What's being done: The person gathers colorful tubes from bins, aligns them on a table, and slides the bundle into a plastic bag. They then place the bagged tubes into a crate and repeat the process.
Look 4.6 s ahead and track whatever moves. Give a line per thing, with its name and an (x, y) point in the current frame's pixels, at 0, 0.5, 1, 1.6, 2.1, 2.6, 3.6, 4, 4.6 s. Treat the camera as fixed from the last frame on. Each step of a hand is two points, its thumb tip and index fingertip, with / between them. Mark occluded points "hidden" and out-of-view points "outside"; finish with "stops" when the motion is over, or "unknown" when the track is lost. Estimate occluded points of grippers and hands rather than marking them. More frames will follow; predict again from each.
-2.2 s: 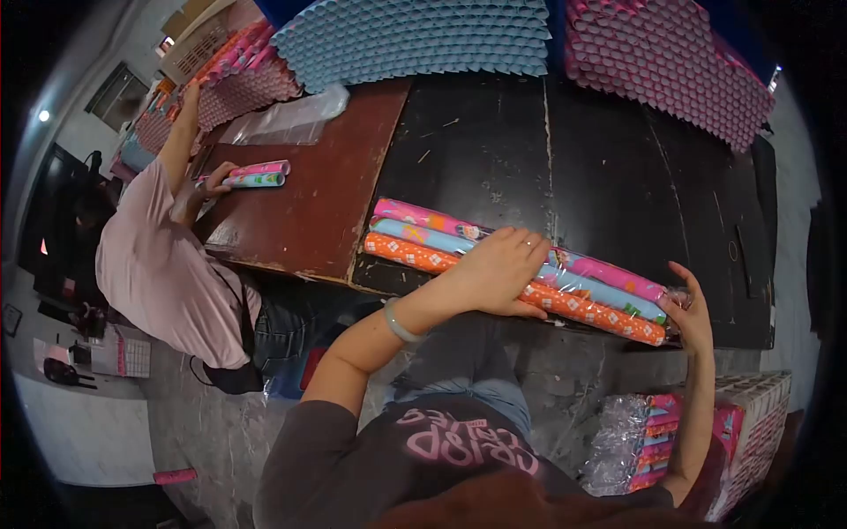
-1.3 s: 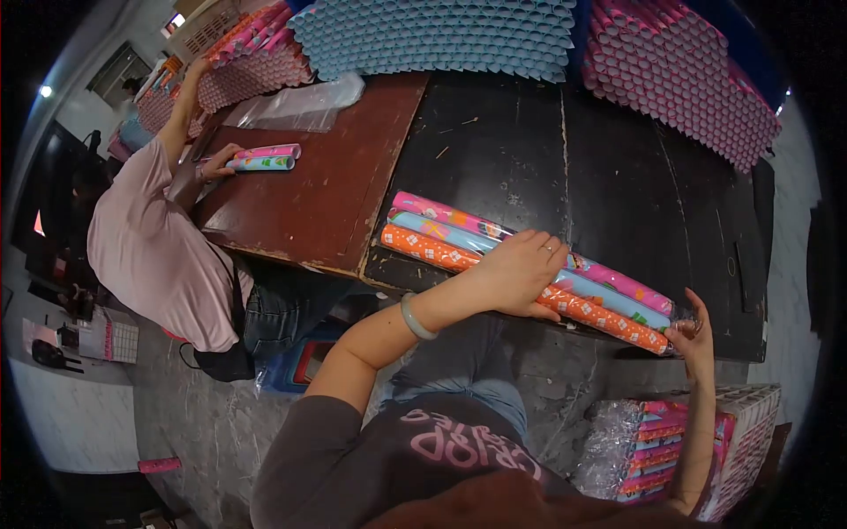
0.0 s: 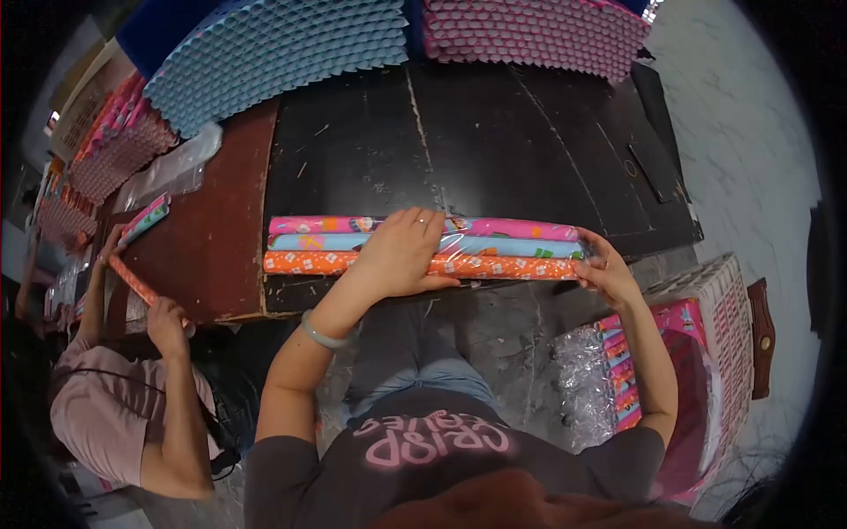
bagged bundle of three colorful tubes: (426, 247) (437, 249) (440, 264) (429, 300) (566, 387) (635, 447) (651, 444) stops
left hand: (454, 280)/(439, 218) (456, 285)/(444, 221) (446, 300)/(451, 234) (412, 338)/(429, 315) (560, 435)/(571, 419) (603, 460)/(608, 442) (484, 356)/(493, 355) (477, 348)/(488, 351) (483, 344)/(492, 347)
right hand: (574, 269)/(577, 233) (626, 273)/(639, 204) (578, 321)/(574, 322) (516, 429)/(509, 424) (490, 487)/(489, 478) (587, 470)/(586, 465) (587, 479)/(581, 479) (606, 486)/(597, 487) (592, 488)/(591, 483)

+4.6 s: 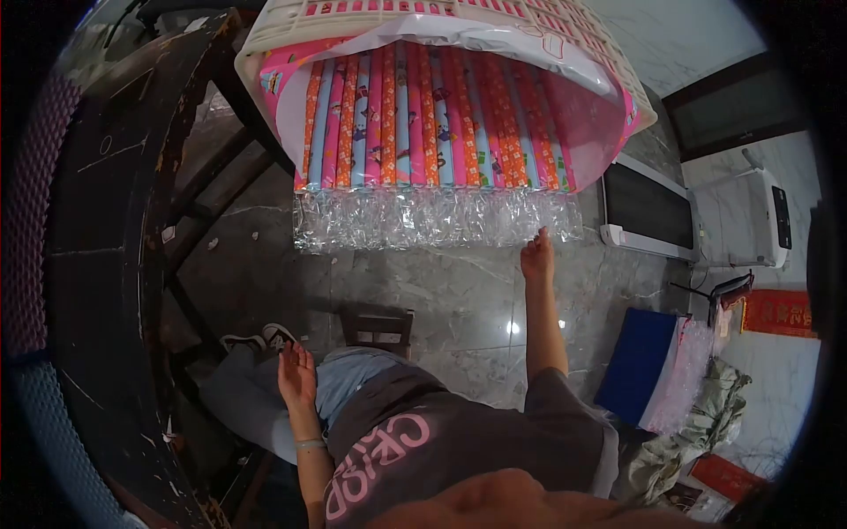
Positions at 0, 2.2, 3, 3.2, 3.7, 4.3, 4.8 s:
bundle of three colorful tubes: hidden (159, 525) outside outside (165, 523) outside outside
left hand: (278, 356)/(286, 342) (277, 406)/(276, 387) (140, 525)/(134, 525) outside outside outside outside
right hand: (544, 232)/(537, 230) (341, 76)/(339, 71) (176, 525)/(145, 519) (177, 525)/(147, 522) (175, 525)/(149, 520) (175, 526)/(151, 520) outside

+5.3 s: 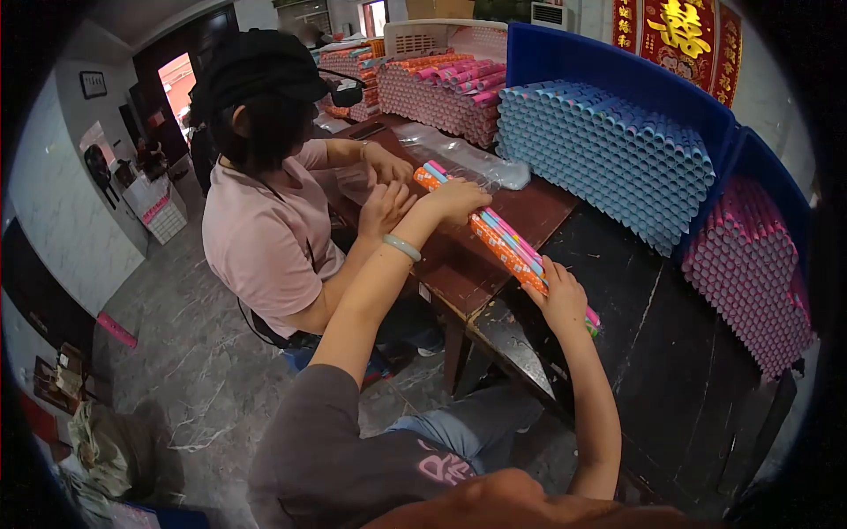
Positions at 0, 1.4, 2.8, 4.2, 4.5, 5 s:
bundle of three colorful tubes: (500, 238) (498, 241) (616, 360) (575, 362) (575, 364) (561, 350)
clear plastic bag: hidden (413, 172) (517, 258) (548, 320) (553, 330) (552, 333)
left hand: (464, 220)/(476, 210) (459, 222)/(472, 213) (577, 337)/(597, 327) (573, 397)/(597, 364) (535, 361)/(563, 318) (569, 393)/(589, 364)

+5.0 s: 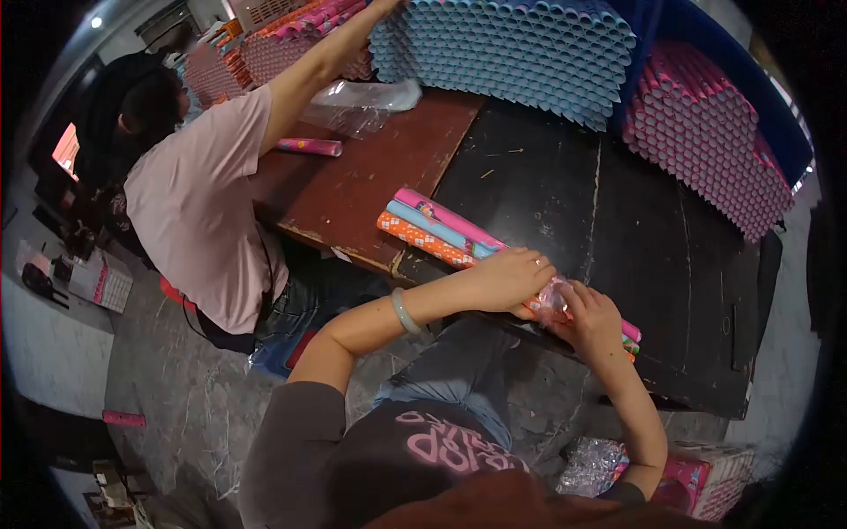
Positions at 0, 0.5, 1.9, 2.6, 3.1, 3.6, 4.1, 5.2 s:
bundle of three colorful tubes: (506, 270) (523, 279) (527, 284) stops
clear plastic bag: (483, 258) (542, 282) (540, 282) (531, 281) (532, 281) (535, 283) (540, 282) (548, 286)
left hand: (531, 313)/(544, 276) (532, 315)/(552, 261) (558, 335)/(577, 273) (561, 337)/(579, 274) stops
right hand: (550, 318)/(562, 284) (660, 349)/(661, 342) (647, 364)/(651, 341) (649, 356)/(647, 362) (650, 354)/(648, 361) (638, 376)/(639, 376) (651, 362)/(648, 356) (660, 346)/(653, 346)

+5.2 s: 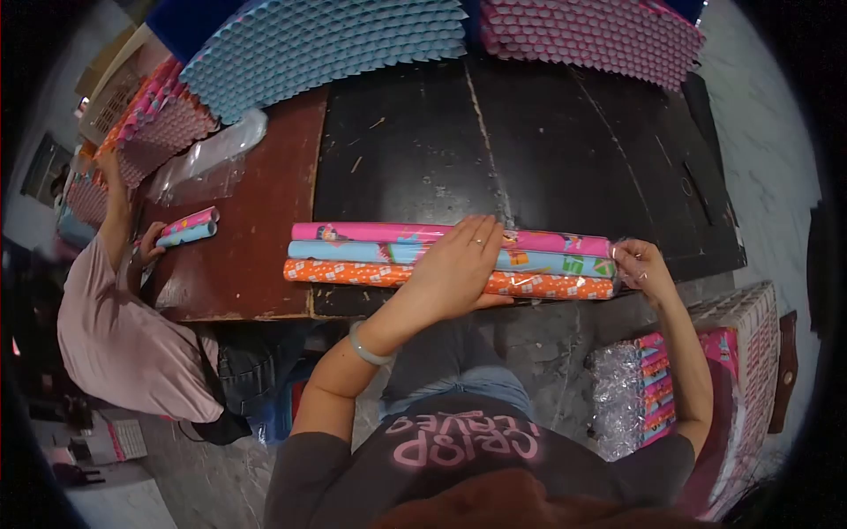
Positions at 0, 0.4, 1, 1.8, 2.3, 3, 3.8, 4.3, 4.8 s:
bundle of three colorful tubes: (450, 259) (474, 272) (483, 279) (471, 294) (462, 308) (606, 436) (672, 440) hidden hidden
clear plastic bag: (462, 259) (502, 277) (509, 286) (486, 301) (469, 320) (599, 443) (660, 446) hidden hidden
left hand: (510, 298)/(502, 225) (505, 319)/(512, 244) (499, 323)/(515, 253) (490, 379)/(507, 340) (464, 337)/(478, 315) (589, 469)/(598, 457) (595, 447)/(602, 438) (497, 389)/(503, 374) (337, 345)/(335, 328)
right hand: (624, 247)/(617, 250) (701, 291)/(676, 291) (619, 331)/(628, 319) (589, 388)/(575, 400) (534, 440)/(528, 427) (512, 496)/(513, 483) (640, 457)/(637, 450) (630, 385)/(628, 384) (630, 333)/(629, 328)

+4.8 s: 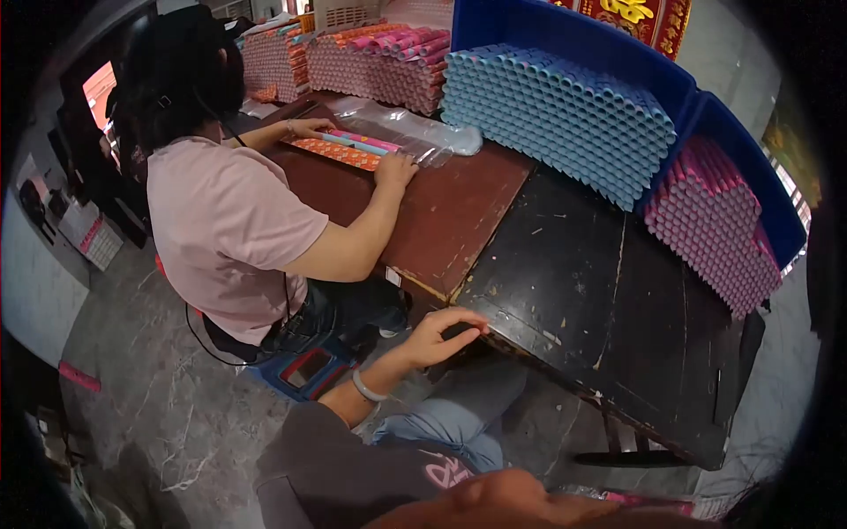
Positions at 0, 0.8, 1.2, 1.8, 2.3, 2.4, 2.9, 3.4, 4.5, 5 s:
left hand: (475, 333)/(484, 320) (474, 272)/(473, 255) stops
right hand: (623, 467)/(622, 464) (558, 303)/(554, 297) (556, 301)/(551, 292) stops

